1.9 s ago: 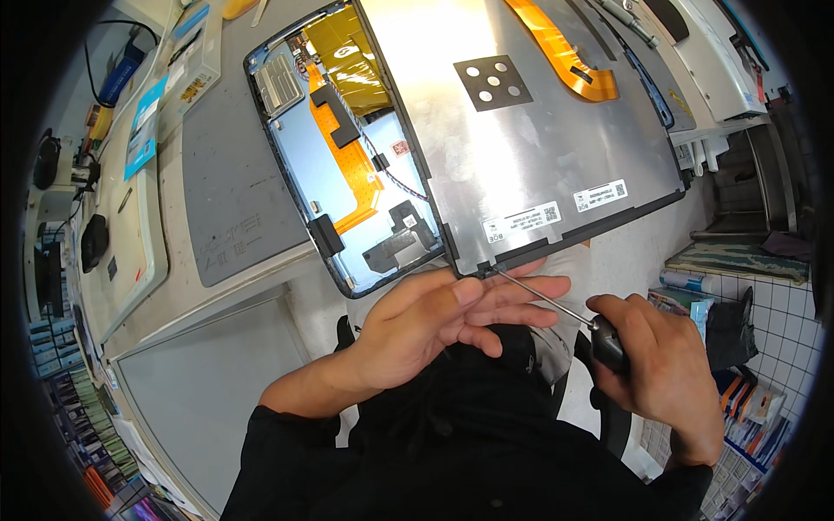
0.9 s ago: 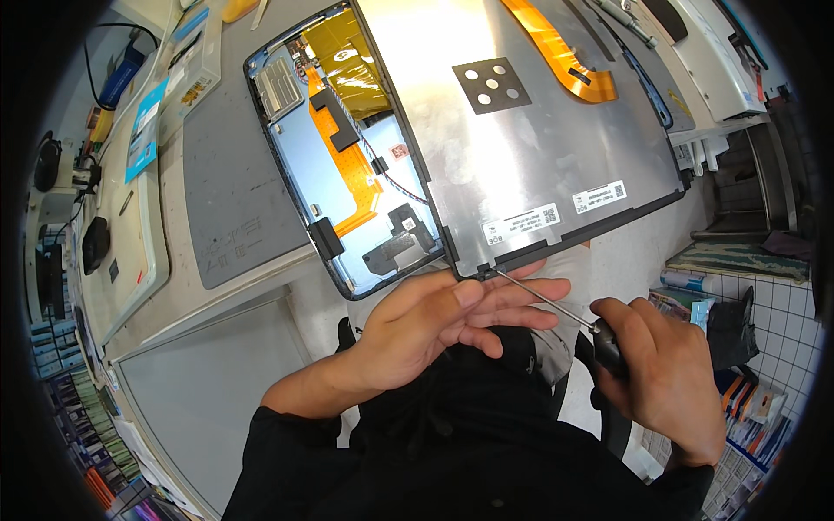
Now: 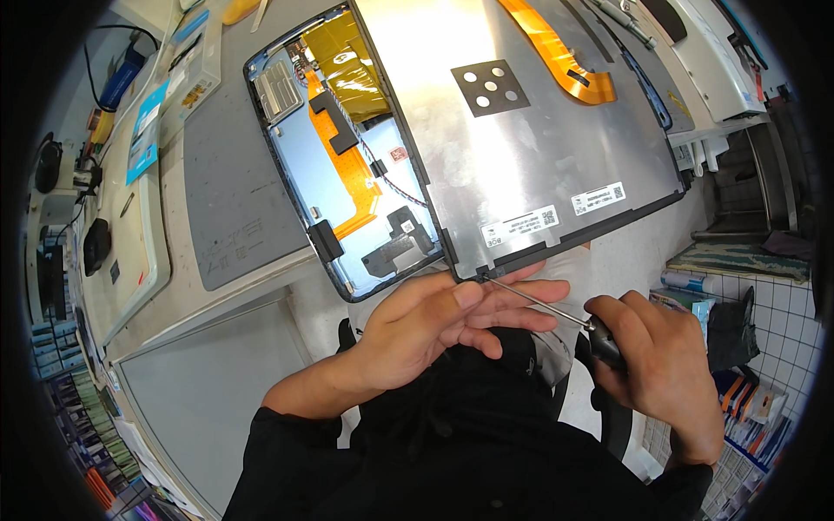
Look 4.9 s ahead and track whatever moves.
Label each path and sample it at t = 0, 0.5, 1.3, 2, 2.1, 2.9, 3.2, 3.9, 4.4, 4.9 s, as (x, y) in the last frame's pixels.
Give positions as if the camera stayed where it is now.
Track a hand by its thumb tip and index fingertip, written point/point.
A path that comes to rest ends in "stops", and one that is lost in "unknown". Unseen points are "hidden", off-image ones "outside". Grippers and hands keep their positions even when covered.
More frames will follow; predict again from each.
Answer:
left hand: (478, 272)/(538, 272) (477, 271)/(536, 266) (456, 263)/(543, 263) (456, 260)/(543, 265) (454, 258)/(544, 265) (454, 255)/(545, 265) (453, 257)/(546, 265) (461, 253)/(552, 262) stops

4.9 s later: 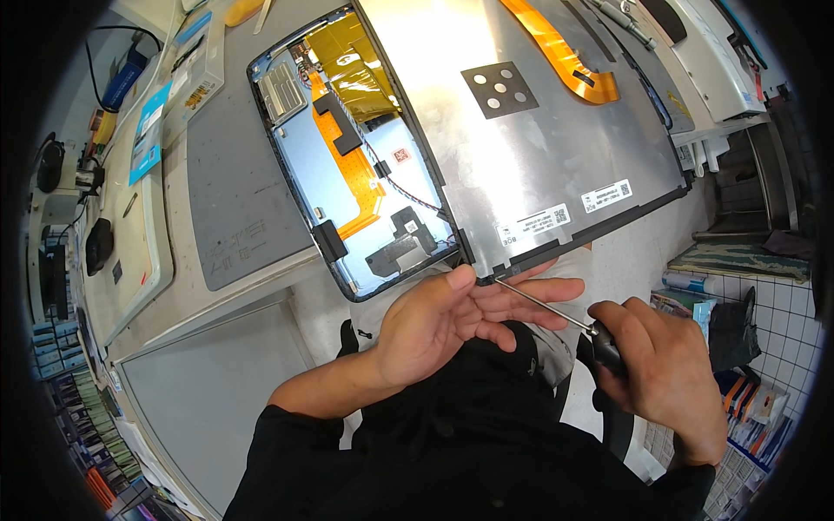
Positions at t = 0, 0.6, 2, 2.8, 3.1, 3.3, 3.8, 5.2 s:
black rotary tool with thin metal shaft: (603, 343) (603, 339) (601, 332) (598, 334) (599, 335) (599, 335) (597, 334) (592, 357)
right hand: (611, 372)/(601, 316) (611, 363)/(602, 311) (611, 352)/(599, 304) (607, 356)/(598, 307) (608, 360)/(597, 306) (608, 359)/(597, 307) (607, 356)/(595, 307) (605, 378)/(588, 332)

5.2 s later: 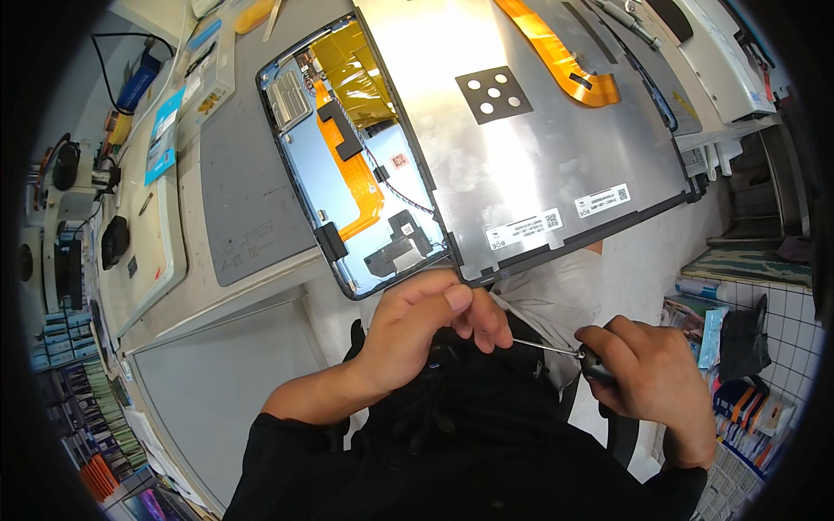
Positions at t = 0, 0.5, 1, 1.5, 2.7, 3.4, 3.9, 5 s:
silver display panel with orange ribbon cable: (529, 81) (523, 84) (519, 82) (523, 84) (516, 86) (511, 80) (504, 93) (429, 167)
black rotary tool with thin metal shaft: (593, 362) (618, 360) (589, 301) (591, 285) (621, 343) (590, 307) (595, 292) (693, 240)
left hand: (456, 293)/(480, 327) (450, 299)/(482, 332) (442, 292)/(476, 324) (421, 288)/(459, 336) (484, 289)/(485, 263) outside outside (198, 165)/(258, 160)
right hand: (606, 385)/(589, 337) (593, 376)/(598, 330) (541, 360)/(561, 231) (544, 339)/(558, 229) (584, 376)/(591, 322) (547, 341)/(565, 229) (554, 326)/(570, 213) (719, 273)/(642, 185)

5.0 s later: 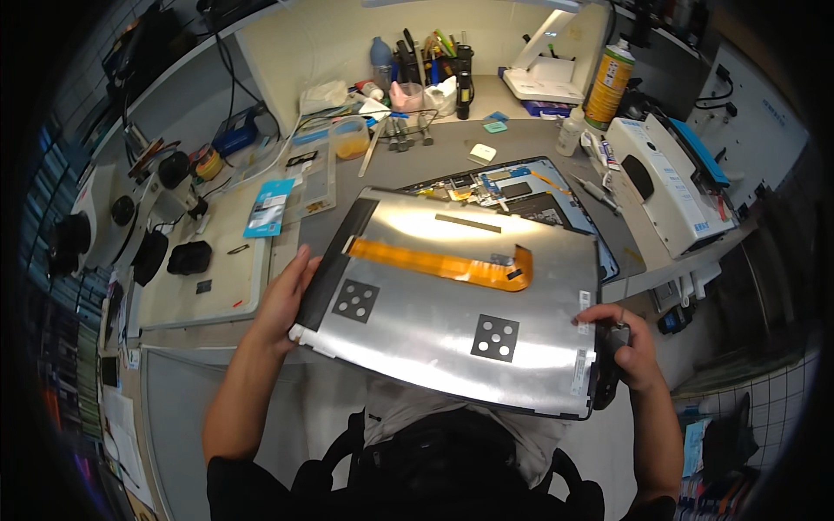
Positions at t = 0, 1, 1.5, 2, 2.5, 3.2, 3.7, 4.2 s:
silver display panel with orange ribbon cable: (452, 297) (475, 277) (455, 267) (449, 269) (439, 270) (414, 285) (400, 286) (420, 284)
black rotary tool with thin metal shaft: (612, 341) (633, 268) (584, 187) (573, 181) (587, 183) (625, 375) (620, 393) (612, 409)
left hand: (306, 245)/(345, 260) (288, 289)/(340, 281) (307, 332)/(340, 304) (332, 344)/(350, 322) (325, 351)/(334, 320) (276, 365)/(289, 348) (297, 381)/(328, 376) (430, 374)/(457, 359)
right hand: (623, 354)/(585, 314) (616, 273)/(615, 255) (563, 205)/(571, 195) (553, 206)/(563, 190) (559, 200)/(574, 190) (604, 403)/(608, 351) (601, 417)/(605, 368) (593, 431)/(596, 387)

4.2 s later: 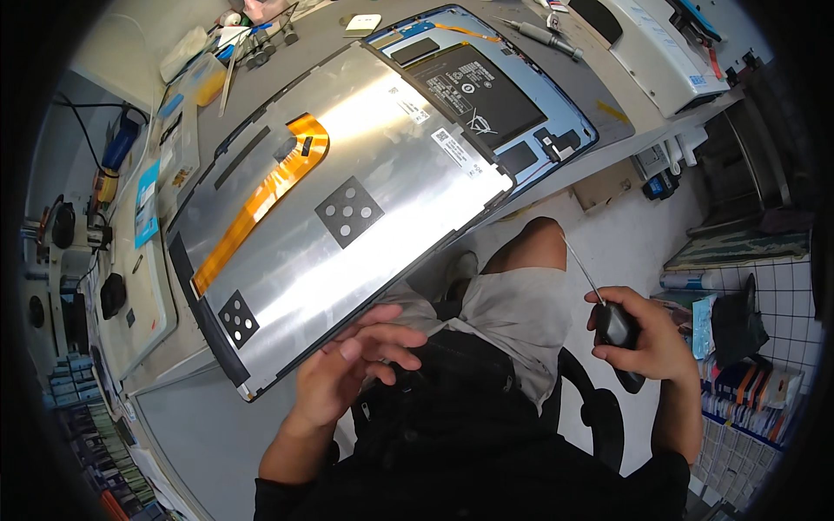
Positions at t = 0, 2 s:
black rotary tool with thin metal shaft: (615, 327) (616, 288)
right hand: (595, 358)/(591, 299) (616, 320)/(594, 252)

